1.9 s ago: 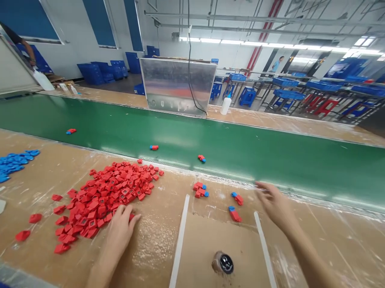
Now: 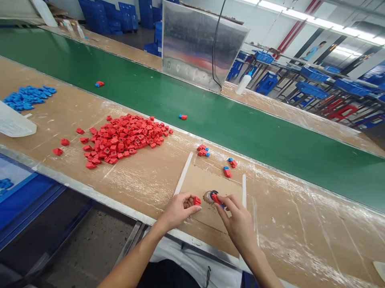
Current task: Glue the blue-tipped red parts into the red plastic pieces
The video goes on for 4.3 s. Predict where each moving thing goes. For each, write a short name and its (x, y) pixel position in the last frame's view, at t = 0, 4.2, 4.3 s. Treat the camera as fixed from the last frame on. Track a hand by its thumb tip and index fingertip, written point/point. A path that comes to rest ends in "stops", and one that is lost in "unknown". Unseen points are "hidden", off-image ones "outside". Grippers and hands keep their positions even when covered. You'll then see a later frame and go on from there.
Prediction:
left hand: (201, 209)/(199, 205) (149, 152)/(147, 153) (148, 156)/(144, 155)
right hand: (218, 203)/(216, 198) (249, 157)/(251, 154) (235, 146)/(236, 141)

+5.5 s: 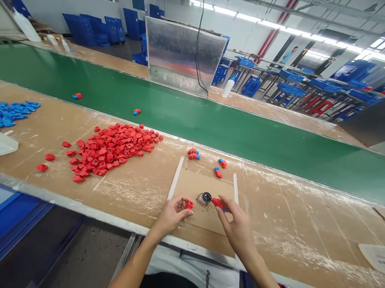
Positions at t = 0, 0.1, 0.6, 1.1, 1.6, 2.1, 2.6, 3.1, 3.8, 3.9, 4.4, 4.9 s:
blue-tipped red part: (218, 203) (216, 205) (210, 203) (210, 203) (208, 203) (207, 202) (206, 202) (208, 202) (204, 211) (204, 212) (202, 217) (201, 222)
red plastic piece: (189, 205) (189, 205) (190, 205) (190, 206) (191, 205) (191, 205) (191, 207) (192, 208) (197, 214) (198, 215) (198, 218) (197, 223)
left hand: (193, 211)/(190, 206) (193, 212)/(190, 206) (195, 213)/(191, 207) (195, 213)/(192, 207) (195, 213)/(193, 207) (195, 213)/(193, 207) (197, 214)/(194, 208) (197, 216)/(194, 210) (202, 221)/(202, 214) (202, 221)/(202, 215) (201, 224)/(203, 219) (199, 230)/(201, 229)
right hand: (219, 207)/(218, 197) (216, 207)/(216, 200) (211, 206)/(210, 202) (211, 206)/(211, 202) (211, 207)/(209, 202) (210, 205)/(209, 202) (209, 205)/(208, 202) (209, 205)/(209, 201) (209, 216)/(206, 209) (208, 217)/(205, 210) (206, 222)/(201, 219) (205, 228)/(199, 227)

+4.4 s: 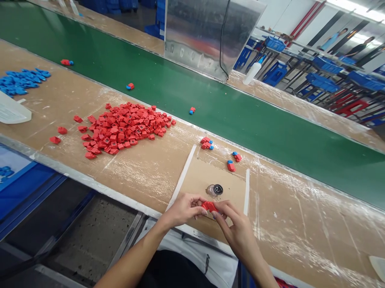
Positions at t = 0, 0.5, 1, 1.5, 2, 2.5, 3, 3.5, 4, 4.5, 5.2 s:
blue-tipped red part: (192, 110) (192, 110) (192, 110) (192, 110) (192, 110) (218, 105) (275, 151) (248, 196) (238, 190) (231, 190) (227, 194)
red plastic piece: hidden hidden hidden (161, 130) (157, 148) (152, 169) (189, 186) (196, 193) stops
left hand: (209, 213)/(211, 208) (206, 218)/(208, 217) (206, 213)/(206, 201) (167, 136)/(161, 134) (156, 146)/(154, 149) (154, 165)/(157, 173) (191, 188)/(190, 188) (204, 196)/(201, 193) (202, 198)/(201, 193) stops
right hand: (215, 212)/(210, 208) (213, 217)/(207, 215) (217, 213)/(212, 211) unknown

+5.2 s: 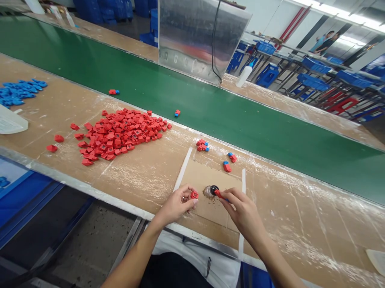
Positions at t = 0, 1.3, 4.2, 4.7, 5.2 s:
blue-tipped red part: (219, 194) (213, 204) hidden hidden hidden
red plastic piece: (194, 194) (204, 205) hidden hidden hidden
blue-tipped red part: (177, 113) (177, 113) (177, 113) (225, 119) (260, 149)
white glue bottle with blue nozzle: (10, 122) (10, 122) hidden hidden (121, 173)
left hand: (198, 200)/(196, 196) (205, 209)/(209, 203) unknown
right hand: (223, 197)/(219, 196) (215, 209)/(212, 202) unknown

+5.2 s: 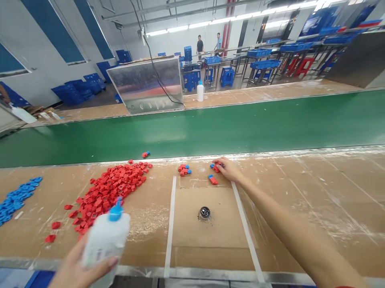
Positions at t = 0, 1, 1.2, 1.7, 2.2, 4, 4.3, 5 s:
blue-tipped red part: (219, 164) (231, 171) (231, 171) (232, 171) (232, 171) (239, 204) (244, 199) (249, 198)
white glue bottle with blue nozzle: (106, 244) (179, 219) (178, 219) (178, 217) (176, 216) hidden (34, 219) (34, 219)
left hand: (128, 248)/(117, 220) (178, 236)/(171, 216) (178, 233)/(172, 212) stops
right hand: (218, 164)/(213, 162) (223, 171)/(218, 167) (223, 171)/(218, 167) (223, 171)/(218, 167) (224, 170)/(218, 167) (252, 208)/(250, 199) (260, 204)/(261, 199) (252, 202)/(249, 196)

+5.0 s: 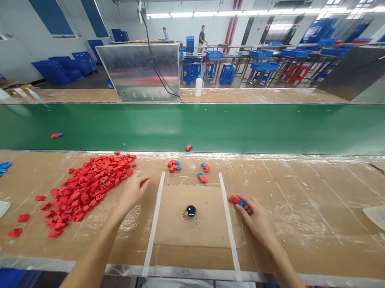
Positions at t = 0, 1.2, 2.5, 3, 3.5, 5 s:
blue-tipped red part: (237, 201) (203, 217) (202, 215) (196, 236) (194, 243) hidden
red plastic piece: (143, 182) (180, 227) (191, 235) (191, 238) (191, 243) hidden
left hand: (149, 180)/(151, 179) (184, 231)/(185, 226) (195, 242)/(196, 231) (193, 244)/(198, 237) (193, 248)/(199, 245) unknown
right hand: (238, 203)/(236, 197) (205, 222)/(202, 214) (203, 219)/(201, 211) (199, 239)/(194, 232) (199, 247)/(194, 248) outside

